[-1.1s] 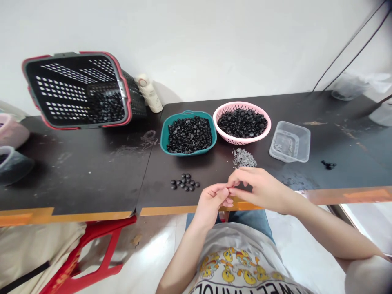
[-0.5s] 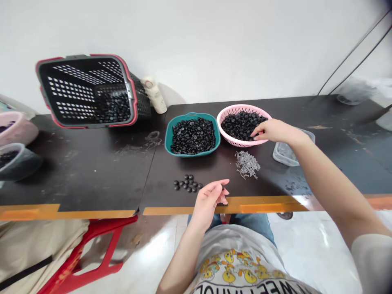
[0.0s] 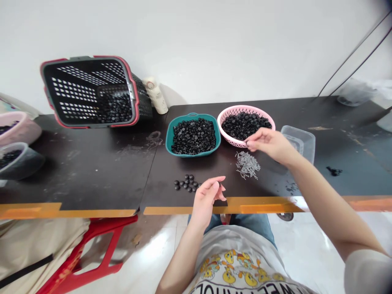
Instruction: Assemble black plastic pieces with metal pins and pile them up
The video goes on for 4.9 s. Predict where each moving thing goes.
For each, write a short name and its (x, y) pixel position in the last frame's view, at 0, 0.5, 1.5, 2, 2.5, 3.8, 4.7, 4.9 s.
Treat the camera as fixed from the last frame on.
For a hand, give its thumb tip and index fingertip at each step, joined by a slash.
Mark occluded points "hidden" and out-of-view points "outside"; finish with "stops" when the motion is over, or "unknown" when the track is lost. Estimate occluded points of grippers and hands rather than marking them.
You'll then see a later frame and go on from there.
small black plastic wheel: (223, 187) (223, 186) (239, 186) (241, 190) (243, 194) (247, 194) (249, 209) (251, 210)
black plastic wheel housing: hidden (239, 176) (243, 183) (244, 188) (246, 194) (251, 195) (253, 208) (254, 210)
left hand: (219, 182)/(224, 178) (229, 189)/(228, 179) (248, 193)/(237, 190) (250, 194)/(238, 193) (263, 202)/(232, 186) (255, 203)/(256, 190) (263, 227)/(250, 206) (267, 225)/(254, 205)
right hand: (247, 144)/(250, 142) (243, 177)/(243, 173) (246, 187)/(261, 185) (248, 190)/(264, 189) (253, 196)/(259, 193) (255, 198)/(253, 192) (256, 208)/(249, 201) (258, 211)/(256, 205)

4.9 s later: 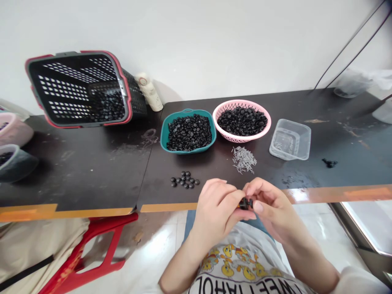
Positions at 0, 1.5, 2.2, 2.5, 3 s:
black plastic wheel housing: (247, 203) (244, 203) (231, 204) (225, 205) (217, 202)
left hand: (259, 218)/(246, 199) (251, 211)/(247, 195) (239, 212)/(238, 195) (233, 213)/(234, 197) (224, 209)/(224, 194)
right hand: (251, 205)/(249, 199) (246, 205)/(242, 211) (235, 208)/(227, 207) (228, 206)/(221, 204) (219, 204)/(213, 207)

